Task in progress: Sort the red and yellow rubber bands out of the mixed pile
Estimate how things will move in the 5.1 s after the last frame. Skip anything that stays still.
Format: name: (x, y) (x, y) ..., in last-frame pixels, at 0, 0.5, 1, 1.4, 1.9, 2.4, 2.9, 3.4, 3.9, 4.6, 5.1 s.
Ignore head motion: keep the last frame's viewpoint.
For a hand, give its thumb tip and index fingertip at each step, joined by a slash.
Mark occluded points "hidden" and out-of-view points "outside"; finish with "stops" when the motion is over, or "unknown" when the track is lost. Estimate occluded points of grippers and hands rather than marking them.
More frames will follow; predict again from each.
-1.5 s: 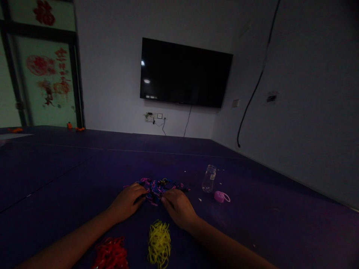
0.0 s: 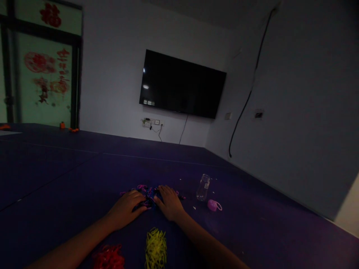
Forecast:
right hand: (155, 199)/(158, 189) (157, 197)/(153, 193) (162, 197)/(157, 194) (170, 198)/(161, 193) (168, 199)/(160, 194) (168, 198)/(161, 197) (161, 201)/(152, 196) (160, 202)/(154, 199) (160, 202)/(153, 199) (154, 204)/(149, 200) (154, 203)/(148, 199)

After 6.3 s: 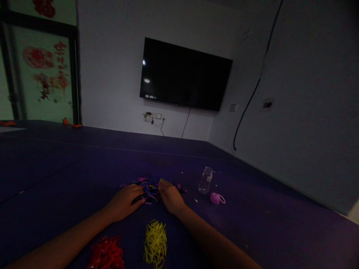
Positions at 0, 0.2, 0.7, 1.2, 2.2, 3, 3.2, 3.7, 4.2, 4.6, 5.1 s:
right hand: (159, 188)/(154, 186) (156, 192)/(150, 185) (155, 194)/(149, 189) (156, 189)/(151, 193) (154, 194)/(155, 201) (158, 193)/(155, 195) (159, 193)/(155, 195) (159, 194)/(153, 194) stops

